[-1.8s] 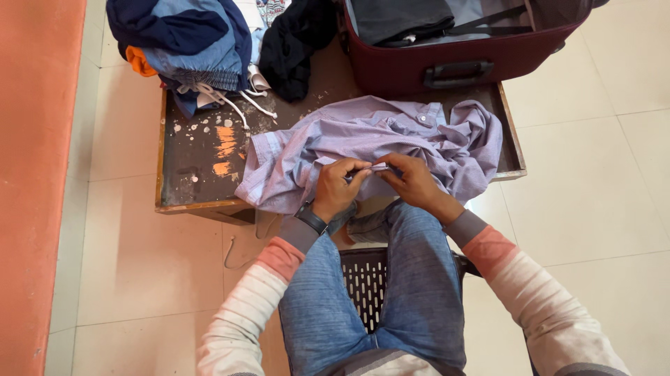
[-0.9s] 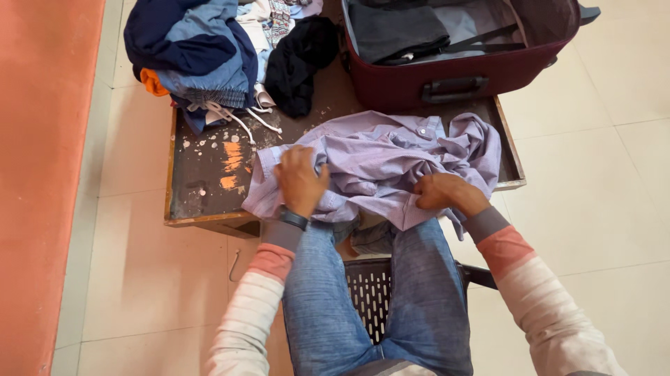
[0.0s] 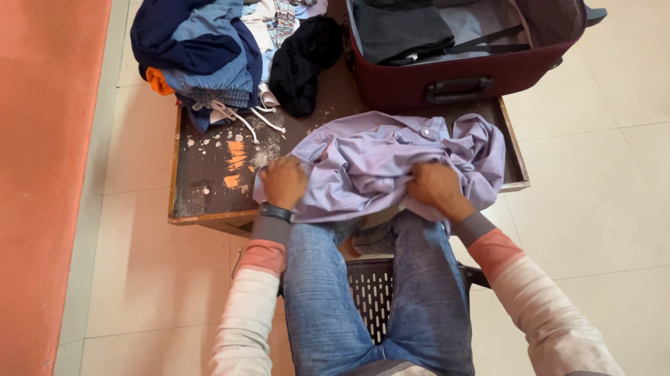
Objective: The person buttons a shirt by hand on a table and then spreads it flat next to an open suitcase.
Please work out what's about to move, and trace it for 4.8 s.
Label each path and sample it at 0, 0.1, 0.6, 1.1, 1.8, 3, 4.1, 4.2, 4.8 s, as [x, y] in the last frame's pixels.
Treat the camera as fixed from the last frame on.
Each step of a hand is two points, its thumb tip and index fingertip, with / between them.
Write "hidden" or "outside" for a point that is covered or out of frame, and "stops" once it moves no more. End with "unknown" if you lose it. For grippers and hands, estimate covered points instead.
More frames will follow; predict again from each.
lavender button-up shirt: [385, 164] [390, 164] [390, 165] [416, 162] [418, 163] [412, 172] [412, 171] [413, 171] [417, 162]
left hand: [301, 167]/[298, 161] [289, 178]/[282, 170] [291, 180]/[282, 170] [368, 180]/[359, 180] [358, 178]/[360, 170] [341, 195]/[334, 196] [344, 183]/[343, 186] [348, 185]/[347, 184] [348, 172]/[351, 172]
right hand: [412, 181]/[415, 178] [422, 167]/[426, 163] [416, 159]/[419, 157] [363, 204]/[369, 169] [391, 162]/[385, 165] [420, 143]/[411, 148] [429, 137]/[422, 141] [430, 139]/[422, 141] [379, 193]/[383, 168]

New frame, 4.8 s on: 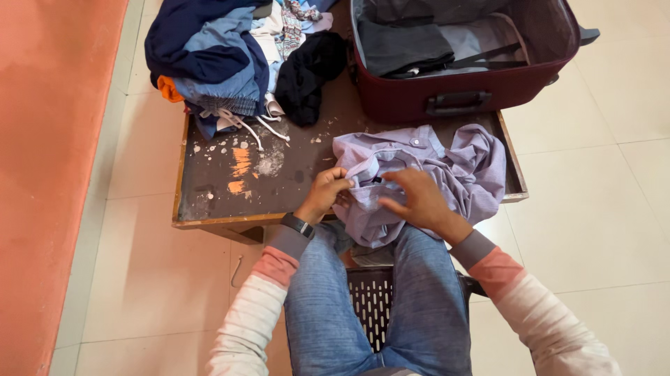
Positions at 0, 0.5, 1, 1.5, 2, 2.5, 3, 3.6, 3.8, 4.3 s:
lavender button-up shirt: [419, 172] [419, 176] [416, 176] [419, 174] [414, 177] [421, 172] [409, 176] [406, 170] stops
left hand: [351, 181]/[354, 182] [336, 167]/[341, 167] [322, 156]/[323, 155] [331, 160]/[330, 152] [335, 175]/[324, 161] [356, 178]/[358, 169] [307, 160]/[310, 152] [378, 201]/[368, 187] [374, 197]/[370, 184] [364, 184]/[360, 184]
right hand: [381, 202]/[385, 178] [379, 205]/[375, 203] [379, 207]/[373, 204] [375, 204]/[380, 178] [370, 219]/[369, 208] [388, 189]/[395, 171] [400, 177]/[402, 163] [383, 186]/[382, 176] [381, 189]/[378, 177] [387, 185]/[381, 181]

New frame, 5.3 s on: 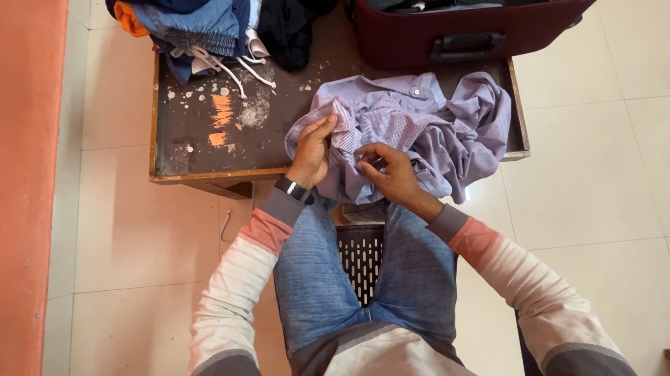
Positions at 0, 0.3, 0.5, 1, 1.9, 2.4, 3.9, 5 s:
left hand: [330, 118]/[342, 119] [341, 120]/[352, 124] [341, 120]/[352, 129] [361, 133]/[361, 134] [370, 143]/[368, 135] [367, 146]/[365, 136] [369, 146]/[367, 142] [368, 140]/[370, 136]
right hand: [360, 166]/[357, 154] [360, 155]/[363, 134] [356, 155]/[358, 140] [370, 146]/[374, 137] [377, 141]/[379, 137] stops

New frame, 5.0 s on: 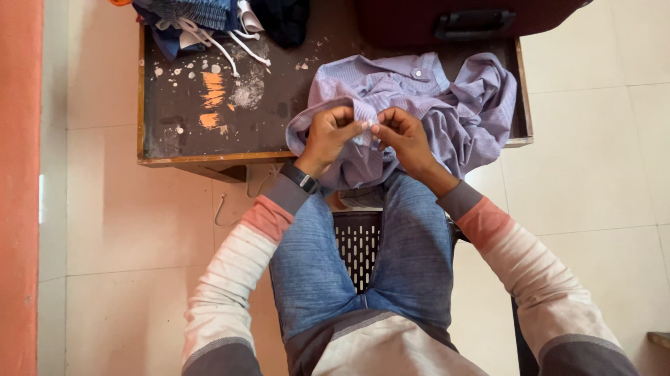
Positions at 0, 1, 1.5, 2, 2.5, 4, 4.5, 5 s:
left hand: [365, 124]/[367, 120] [361, 117]/[365, 122] [367, 123]/[369, 128] [368, 119]/[361, 136] [363, 127]/[360, 139] [371, 122]/[363, 139] [371, 133]/[372, 132] [377, 143]/[365, 138]
right hand: [375, 125]/[374, 123] [372, 134]/[377, 126] [375, 129]/[376, 127] [376, 130]/[376, 129] [373, 134]/[374, 132] [376, 132]/[377, 130] [382, 130]/[380, 129] [382, 133]/[381, 139]

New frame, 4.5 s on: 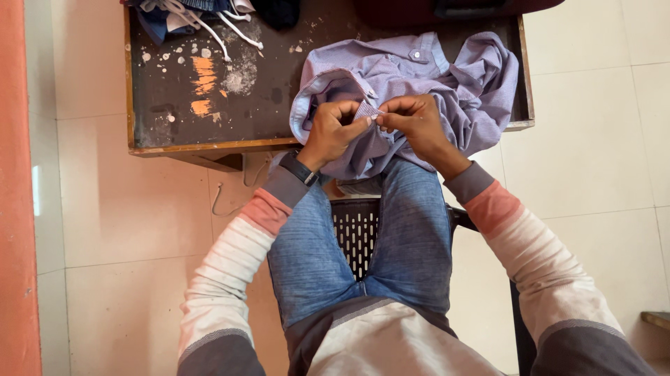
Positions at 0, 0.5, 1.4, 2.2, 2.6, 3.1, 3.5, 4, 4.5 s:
left hand: [369, 120]/[370, 119] [374, 131]/[363, 125] [368, 118]/[355, 122] [367, 115]/[363, 117] [366, 120]/[361, 120] [368, 120]/[362, 121] [370, 122]/[363, 123] [366, 117]/[361, 112] [342, 97]/[326, 100]
right hand: [380, 117]/[378, 116] [380, 119]/[379, 126] [381, 106]/[380, 115] [372, 121]/[374, 111] [371, 126]/[375, 117] [373, 124]/[374, 115] [375, 123]/[380, 117] [413, 84]/[417, 85] [439, 69]/[442, 68]

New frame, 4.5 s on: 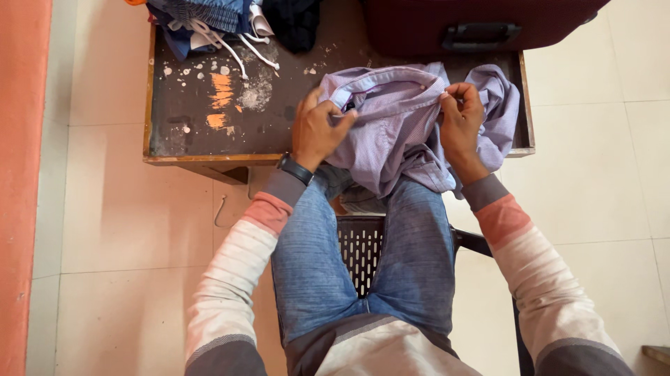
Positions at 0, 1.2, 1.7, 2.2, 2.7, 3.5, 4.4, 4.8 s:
lavender button-up shirt: [408, 123] [410, 117] [411, 116] [404, 118] [389, 119] [380, 147] [354, 155] [351, 159]
left hand: [352, 115]/[337, 117] [369, 131]/[372, 110] [369, 123]/[369, 120] [352, 106]/[335, 69] [286, 77]/[269, 57] [317, 118]/[286, 89] [245, 92]/[238, 89] [250, 106]/[223, 88]
right hand: [444, 94]/[447, 93] [397, 126]/[398, 113] [394, 123]/[392, 114] [378, 163]/[386, 150] [382, 171]/[383, 167] [351, 308]/[336, 302] [411, 168]/[400, 153] [424, 123]/[432, 113]

